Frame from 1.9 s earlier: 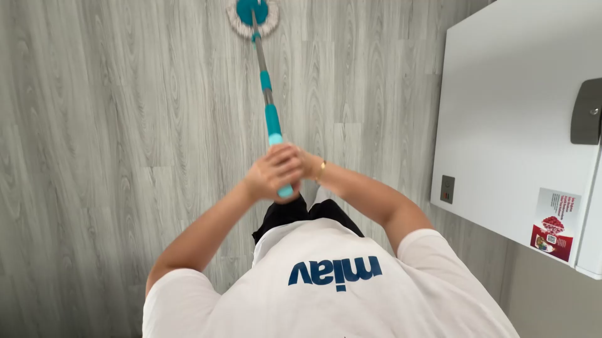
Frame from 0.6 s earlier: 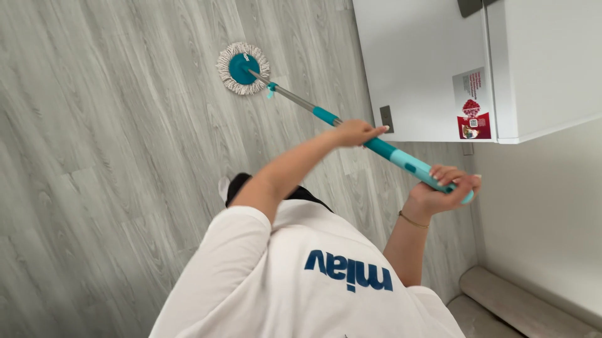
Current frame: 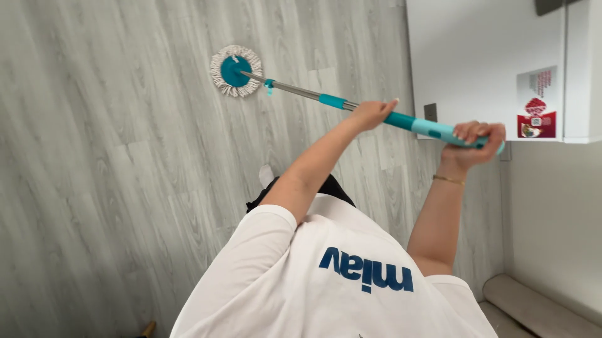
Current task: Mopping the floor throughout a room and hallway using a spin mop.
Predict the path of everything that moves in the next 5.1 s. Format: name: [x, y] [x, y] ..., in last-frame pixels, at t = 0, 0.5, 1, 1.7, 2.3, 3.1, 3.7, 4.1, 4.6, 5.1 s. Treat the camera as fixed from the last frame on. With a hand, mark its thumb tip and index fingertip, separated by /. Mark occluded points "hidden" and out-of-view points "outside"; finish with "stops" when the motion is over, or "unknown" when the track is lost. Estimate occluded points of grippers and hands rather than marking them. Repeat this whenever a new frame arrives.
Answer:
teal spin mop: [331, 100] [193, 97] [165, 170] [387, 138] [433, 28] [419, 7] [497, 136] [451, 146] [308, 187] [244, 162]
left hand: [396, 103]/[382, 119] [236, 60]/[242, 79] [201, 149]/[214, 161] [416, 156]/[403, 166] [423, 67]/[415, 79] [397, 59]/[395, 35] [472, 169]/[463, 162] [435, 170]/[425, 164] [330, 188]/[318, 191] [287, 159]/[277, 164]
right hand: [504, 128]/[484, 136] [301, 28]/[300, 38] [248, 171]/[248, 172] [515, 218]/[506, 219] [484, 104]/[485, 113] [424, 74]/[433, 79] [562, 219]/[559, 229] [511, 244]/[513, 245] [386, 293]/[393, 289] [341, 233]/[348, 226]

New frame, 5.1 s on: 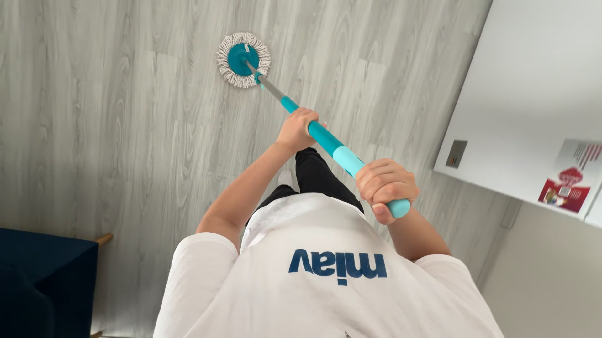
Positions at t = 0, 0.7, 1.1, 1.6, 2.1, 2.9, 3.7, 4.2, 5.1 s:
teal spin mop: [290, 104] outside outside outside outside [419, 126] [456, 96] outside [486, 116]
left hand: [324, 127]/[312, 127] [240, 29]/[253, 40] [283, 32]/[283, 43] [306, 2]/[303, 10] outside/[278, 2] [390, 125]/[385, 129] [414, 110]/[410, 111] [397, 65]/[392, 77] [443, 113]/[441, 130]
right hand: [373, 204]/[378, 202] [272, 66]/[286, 64] [291, 71]/[314, 62] [298, 4]/[314, 4] [257, 1]/[270, 9] [576, 243]/[580, 248] outside/[591, 182] [588, 97]/[558, 114] [540, 219]/[547, 227]

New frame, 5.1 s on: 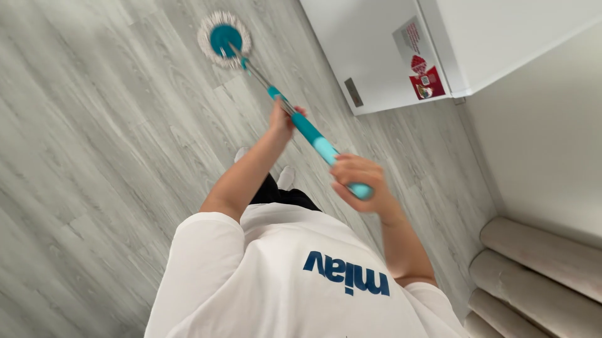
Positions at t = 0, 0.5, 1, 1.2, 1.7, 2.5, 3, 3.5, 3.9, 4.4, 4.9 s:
teal spin mop: [277, 95] [310, 93] outside outside [287, 44] [308, 149] [193, 199] [53, 251] [2, 284] [149, 201] [180, 172]
left hand: [277, 96]/[294, 105] [334, 113]/[330, 119] [258, 26]/[275, 42] outside/[259, 16] [293, 78]/[291, 52] [333, 158]/[330, 158] [254, 188]/[252, 191] [128, 220]/[120, 215] [112, 232]/[128, 224] [178, 171]/[190, 172] [227, 151]/[226, 153]
right hand: [334, 183]/[342, 186] [413, 175]/[402, 179] [278, 55]/[282, 57] [247, 21]/[256, 23] [297, 121]/[307, 126] [354, 271]/[360, 265] [289, 305]/[289, 290] [93, 295]/[120, 286] [111, 283]/[115, 279] [213, 233]/[222, 232] [241, 224]/[257, 221]

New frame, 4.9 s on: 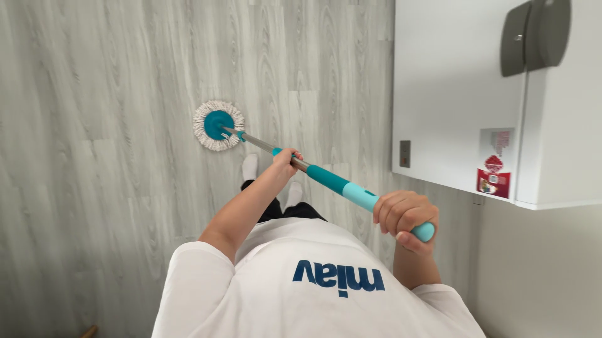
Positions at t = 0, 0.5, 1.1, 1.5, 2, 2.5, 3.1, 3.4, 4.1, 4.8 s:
teal spin mop: [279, 153] [227, 105] [185, 65] [262, 145] [337, 202] [330, 121] [341, 47] [345, 102] [428, 228] [294, 234]
left hand: [296, 151]/[294, 151] [255, 117]/[254, 119] [206, 94]/[216, 102] [271, 137]/[278, 144] [339, 200]/[338, 201] [323, 133]/[322, 135] [304, 111]/[295, 109] [337, 132]/[337, 112] [412, 246]/[409, 239] [312, 242]/[303, 238]
right hand: [398, 234]/[406, 236] [298, 174]/[309, 179] [226, 145]/[233, 143] [319, 240]/[327, 240] outside [388, 232]/[397, 235] [333, 133]/[341, 134] [348, 189]/[357, 192] [426, 320]/[431, 334] outside

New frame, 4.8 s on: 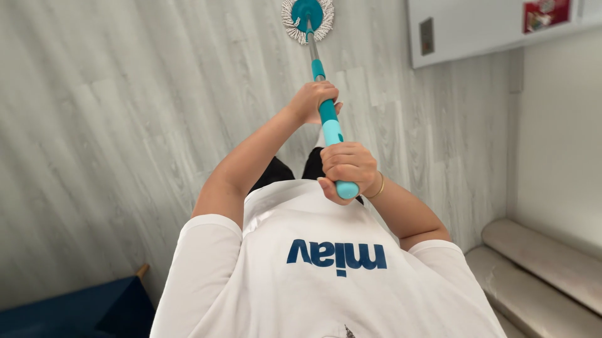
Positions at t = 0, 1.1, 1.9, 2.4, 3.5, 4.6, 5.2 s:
teal spin mop: [318, 69] [193, 154] [406, 93] [367, 1] [382, 40] outside outside
left hand: [339, 106]/[328, 103] [244, 151]/[235, 158] [442, 127]/[424, 128] [404, 57]/[388, 56] [387, 89]/[380, 82] [453, 56]/[447, 48] [386, 14]/outside
right hand: [322, 173]/[334, 177] [275, 217]/[285, 215] [569, 182]/[558, 186] [519, 60]/[505, 78] [438, 127]/[446, 130] [538, 65]/[524, 77] [421, 15]/[431, 18]

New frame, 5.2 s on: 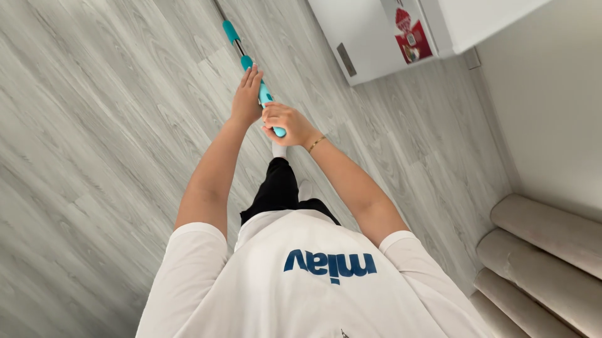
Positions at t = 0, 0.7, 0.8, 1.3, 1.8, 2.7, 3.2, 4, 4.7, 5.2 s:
teal spin mop: [231, 34] [350, 203] [347, 211] [233, 261] [91, 309] outside outside outside [248, 176] [140, 211]
left hand: [263, 99]/[262, 72] [369, 221]/[361, 210] [368, 225]/[357, 215] [274, 260]/[263, 256] [169, 276]/[157, 283] [59, 225]/[36, 227] [30, 243]/[18, 254] [82, 208]/[71, 210] [296, 175]/[292, 167] [186, 181]/[180, 181]
right hand: [264, 128]/[273, 128] [366, 324]/[374, 329] [358, 336]/outside outside outside [27, 277]/[25, 275] outside [53, 260]/[58, 261] [441, 179]/[410, 186] [203, 164]/[204, 176]

